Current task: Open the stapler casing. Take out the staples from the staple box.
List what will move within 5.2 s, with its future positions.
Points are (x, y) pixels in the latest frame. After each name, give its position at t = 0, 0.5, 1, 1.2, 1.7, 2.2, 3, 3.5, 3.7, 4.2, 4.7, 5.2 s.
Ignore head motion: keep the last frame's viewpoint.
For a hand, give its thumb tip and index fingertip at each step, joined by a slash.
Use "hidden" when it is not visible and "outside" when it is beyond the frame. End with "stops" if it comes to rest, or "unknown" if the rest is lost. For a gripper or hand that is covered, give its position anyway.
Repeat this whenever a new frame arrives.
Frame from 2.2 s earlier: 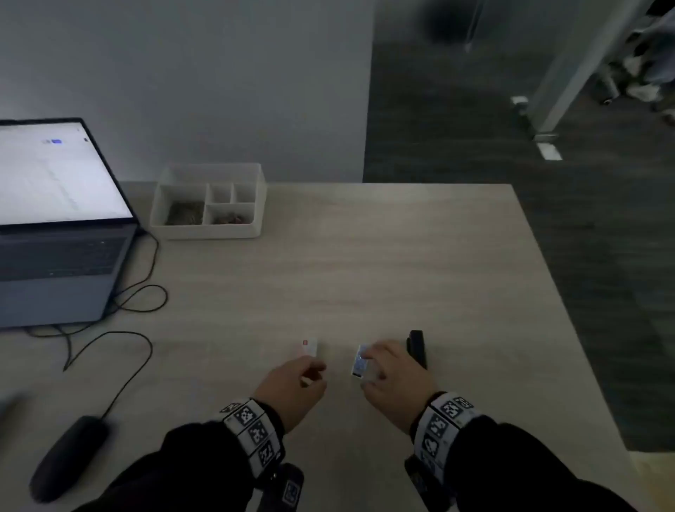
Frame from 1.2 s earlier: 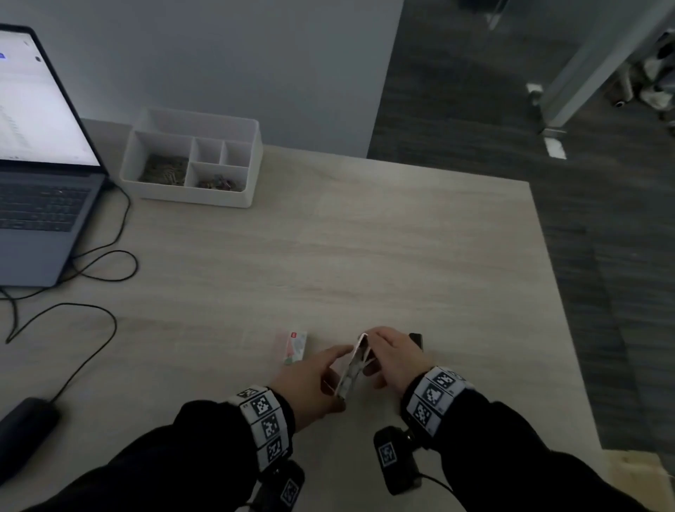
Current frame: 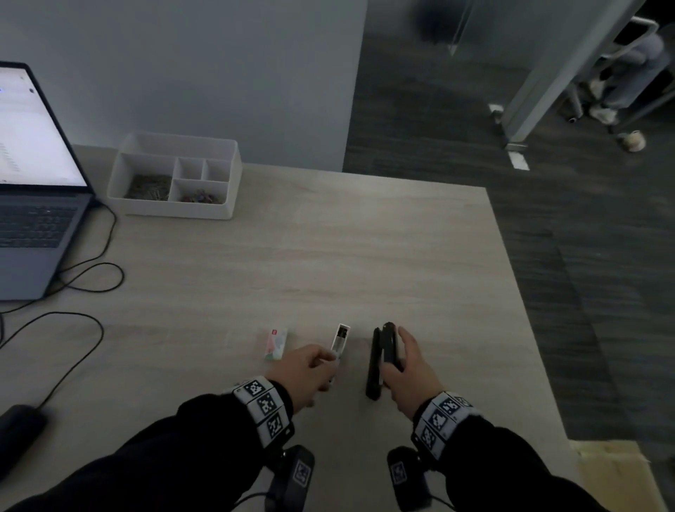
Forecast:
black stapler: (382, 359) (359, 347) (374, 342) (385, 361) (377, 357) (380, 359) stops
small cardboard staple box: (275, 343) (275, 343) (275, 343) (275, 343) (275, 341) (276, 340) (323, 351) (329, 360) (327, 361) (320, 368) (315, 367) (303, 355)
left hand: (336, 362)/(337, 358) (349, 325)/(361, 313) (356, 350)/(365, 356) (379, 385)/(384, 370) (321, 343)/(321, 348) (291, 348)/(273, 321) (331, 362)/(340, 337) (315, 363)/(328, 349) (311, 364)/(324, 350) (311, 366)/(321, 353) (302, 358)/(314, 352) (293, 351)/(300, 345)
right hand: (382, 364)/(392, 324) (339, 384)/(356, 322) (433, 307)/(410, 317) (442, 297)/(415, 315) (383, 316)/(384, 321) (380, 314)/(388, 318) (336, 348)/(336, 338) (358, 349)/(358, 342) (365, 353)/(363, 346) (341, 356)/(345, 363) (337, 354)/(340, 367) (339, 350)/(347, 359)

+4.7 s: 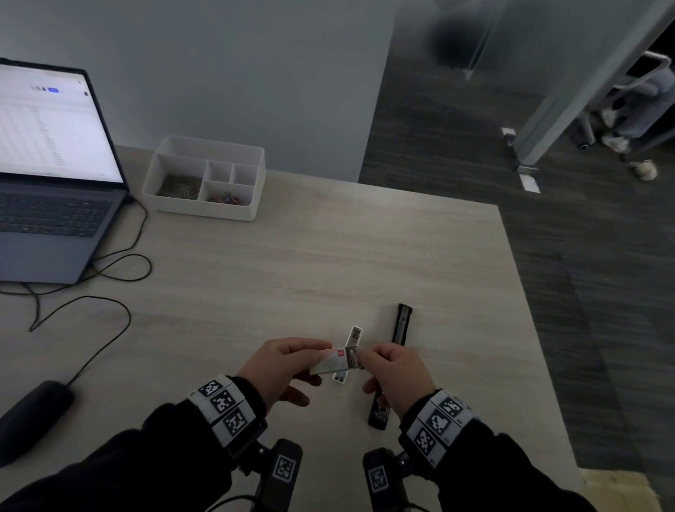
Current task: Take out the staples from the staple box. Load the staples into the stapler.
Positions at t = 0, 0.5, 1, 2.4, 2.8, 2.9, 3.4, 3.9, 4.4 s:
small cardboard staple box: (333, 361) (321, 351) (300, 349) stops
strip of staples: (353, 357) (359, 358) (363, 359) (394, 381) (383, 377) (380, 376) (365, 372) (369, 376) (376, 376)
left hand: (322, 352)/(333, 347) (311, 346)/(318, 341) (287, 351)/(285, 347) (360, 365)/(360, 358) (358, 364)/(357, 359) (358, 364)/(357, 358) (363, 374)/(365, 361) (368, 377)/(368, 366) (364, 373)/(364, 361)
right hand: (355, 351)/(356, 364) (356, 348)/(362, 357) (364, 353)/(363, 349) (397, 376)/(400, 383) (393, 377)/(392, 380) (392, 380)/(391, 382) (367, 370)/(373, 373) (370, 372)/(375, 374) (383, 369)/(382, 372)

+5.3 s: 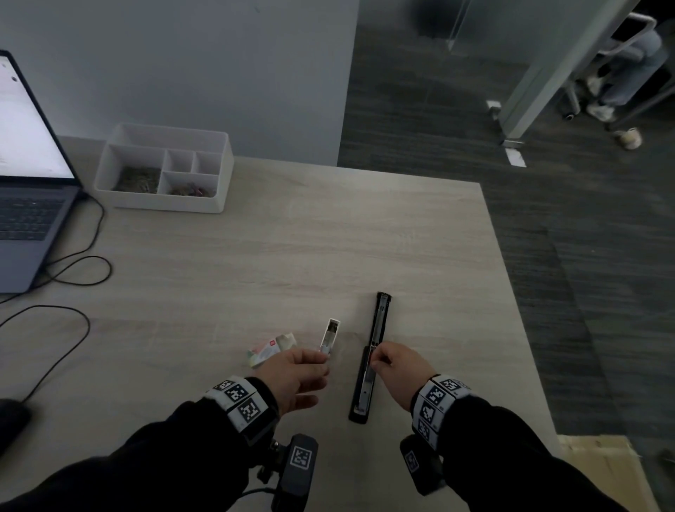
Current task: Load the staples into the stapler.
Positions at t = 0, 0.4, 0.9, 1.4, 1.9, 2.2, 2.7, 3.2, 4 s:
small blue and white stapler: (329, 342) (329, 342) (329, 342) (329, 342) (329, 342) (324, 348) (324, 348) (324, 349) (319, 355)
left hand: (328, 368)/(326, 359) (327, 368)/(326, 360) (327, 367)/(327, 359) (327, 378)/(322, 363) (325, 376)/(316, 364) (311, 378)/(305, 368) (322, 370)/(307, 370) stops
right hand: (376, 361)/(374, 366) (376, 363)/(374, 369) (374, 363)/(371, 369) (352, 357)/(357, 368) (321, 365)/(321, 365) (333, 340)/(331, 345) (325, 341)/(324, 344) (324, 345)/(324, 348) (317, 361)/(320, 362)

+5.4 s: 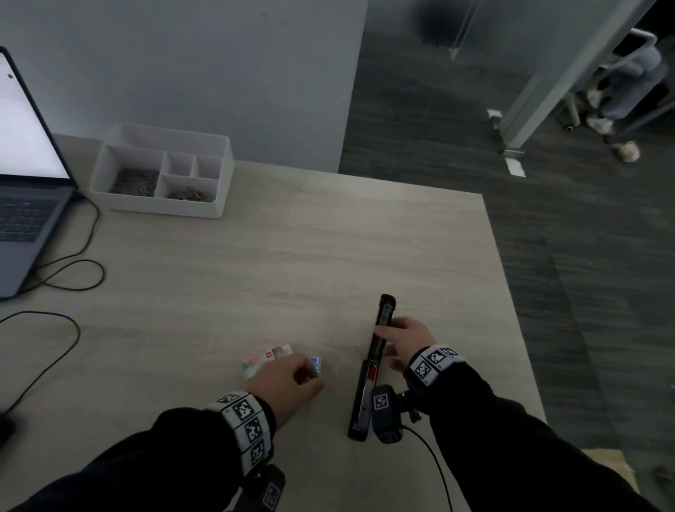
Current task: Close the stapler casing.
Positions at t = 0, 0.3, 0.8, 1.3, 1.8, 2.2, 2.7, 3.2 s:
black stapler: (372, 365) (372, 379) (372, 399) (366, 395) (359, 366) (361, 376) stops
small cardboard staple box: (266, 359) (266, 359) (266, 359) (280, 353) (276, 358) (303, 357) (317, 379) hidden
left hand: (320, 379)/(312, 381) (359, 418)/(343, 406) (358, 429)/(343, 419) (294, 372)/(292, 376) (274, 371)/(272, 352) (309, 374)/(311, 356) (325, 397)/(332, 368) (299, 382)/(297, 366)
right hand: (375, 330)/(383, 328) (377, 354)/(382, 336) (378, 410)/(369, 385) (350, 411)/(362, 367) (358, 374)/(368, 345) (349, 363)/(348, 369) (336, 376)/(342, 382) (345, 370)/(343, 378)

